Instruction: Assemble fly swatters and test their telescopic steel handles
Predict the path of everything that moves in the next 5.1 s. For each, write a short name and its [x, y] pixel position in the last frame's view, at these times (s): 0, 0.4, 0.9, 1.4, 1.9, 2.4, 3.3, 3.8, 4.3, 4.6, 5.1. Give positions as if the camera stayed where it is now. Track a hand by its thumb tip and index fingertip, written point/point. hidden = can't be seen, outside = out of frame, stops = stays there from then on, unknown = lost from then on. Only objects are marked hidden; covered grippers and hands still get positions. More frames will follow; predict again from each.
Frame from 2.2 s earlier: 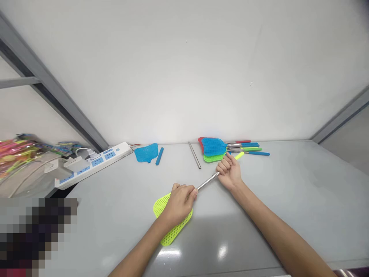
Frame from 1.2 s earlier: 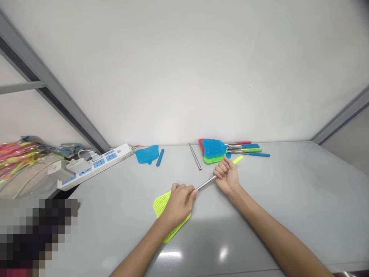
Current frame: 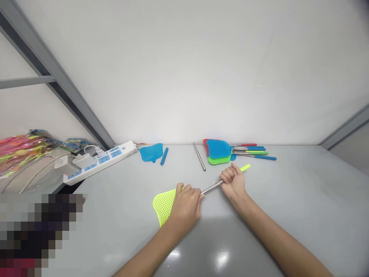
right hand: [232, 164]/[236, 175] [232, 165]/[236, 177] [234, 156]/[238, 166] [238, 157]/[243, 168] [238, 163]/[243, 174] [233, 167]/[238, 177] [235, 161]/[241, 171] [236, 162]/[240, 173] [233, 167]/[236, 177] stops

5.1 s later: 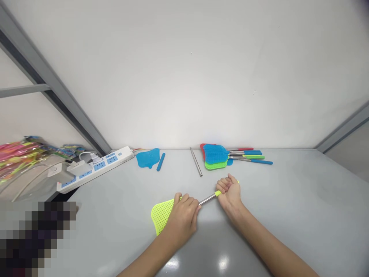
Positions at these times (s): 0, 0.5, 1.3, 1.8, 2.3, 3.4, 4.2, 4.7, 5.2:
neon yellow fly swatter: [198, 205] [199, 197] [207, 185] [210, 186] [209, 184] [235, 164] [231, 154] stops
left hand: [198, 206]/[197, 217] [198, 198]/[198, 201] [182, 183]/[176, 173] [186, 188]/[178, 173] [185, 186]/[180, 174] [181, 183]/[185, 181] [181, 183]/[185, 183] [170, 178]/[170, 172] [165, 177]/[162, 169]
right hand: [228, 174]/[232, 185] [227, 175]/[232, 185] [237, 174]/[242, 181] [239, 173]/[242, 183] [235, 172]/[238, 179] [233, 162]/[235, 165] [228, 156]/[227, 156] [230, 158]/[227, 157] [204, 175]/[198, 173]

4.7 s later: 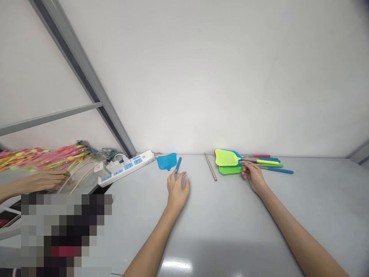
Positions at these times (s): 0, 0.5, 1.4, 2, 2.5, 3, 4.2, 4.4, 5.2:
telescopic steel rod: [210, 166] [210, 167] [217, 178] [225, 188] [232, 192] [227, 191] [225, 188] [223, 185] [224, 156]
blue handle grip: [178, 165] [178, 165] [185, 169] [185, 169] [182, 173] [186, 177] [197, 186] [203, 190] [211, 193]
left hand: [188, 179]/[187, 174] [183, 178]/[179, 170] [190, 179]/[191, 173] [188, 176]/[188, 177] [182, 178]/[183, 173] [188, 182]/[192, 180] [199, 190]/[204, 185] [205, 192]/[210, 190] [213, 198]/[220, 202]
right hand: [245, 163]/[242, 163] [219, 178]/[213, 176] [220, 178]/[217, 189] [221, 177]/[220, 189] [224, 177]/[227, 186] [225, 190]/[218, 176] [223, 177]/[223, 183] [223, 175]/[226, 181] [222, 148]/[223, 155]

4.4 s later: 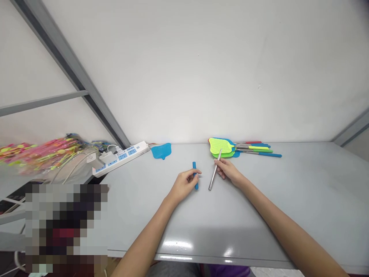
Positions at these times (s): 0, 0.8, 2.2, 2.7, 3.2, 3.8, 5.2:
telescopic steel rod: [215, 171] [215, 143] [211, 144] [212, 147] [210, 153] [203, 158] [208, 157]
blue handle grip: [195, 175] [202, 177] [201, 174] [197, 174] [200, 178] [196, 179] [201, 182]
left hand: [198, 177]/[202, 175] [205, 182]/[212, 184] [203, 178]/[211, 178] [199, 172]/[203, 174] [201, 174]/[201, 187] [199, 174]/[198, 186] [204, 174]/[206, 184]
right hand: [215, 160]/[217, 166] [214, 135]/[215, 142] [209, 134]/[210, 142] [215, 129]/[214, 134] [207, 137]/[214, 147] [199, 146]/[205, 156] [205, 137]/[212, 147]

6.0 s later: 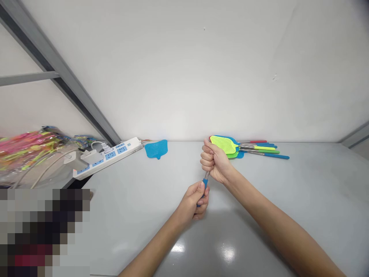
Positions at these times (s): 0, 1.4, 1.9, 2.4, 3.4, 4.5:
telescopic steel rod: [210, 163] [204, 166] [210, 160] [211, 164] [198, 159] [191, 174]
blue handle grip: [202, 193] [194, 198] [199, 186] [200, 189] [195, 182] [208, 186]
left hand: [205, 182]/[206, 195] [203, 181]/[206, 189] [203, 180]/[210, 188] [207, 182]/[209, 192] [200, 176]/[202, 186] [169, 163]/[164, 155]
right hand: [206, 139]/[214, 154] [205, 141]/[211, 155] [214, 135]/[220, 148] [214, 141]/[216, 153] [201, 151]/[197, 154] [189, 176]/[187, 175]

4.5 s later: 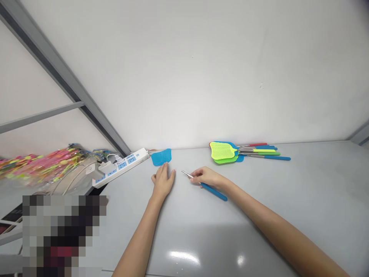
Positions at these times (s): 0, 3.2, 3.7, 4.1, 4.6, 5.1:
telescopic steel rod: [197, 180] [189, 199] [189, 199] [189, 199] [201, 186] [211, 173]
blue handle grip: [214, 192] [216, 214] [216, 214] [216, 214] [225, 185] [236, 177]
blue swatter head: [161, 157] [161, 157] [161, 157] [161, 157] [176, 164] [177, 167]

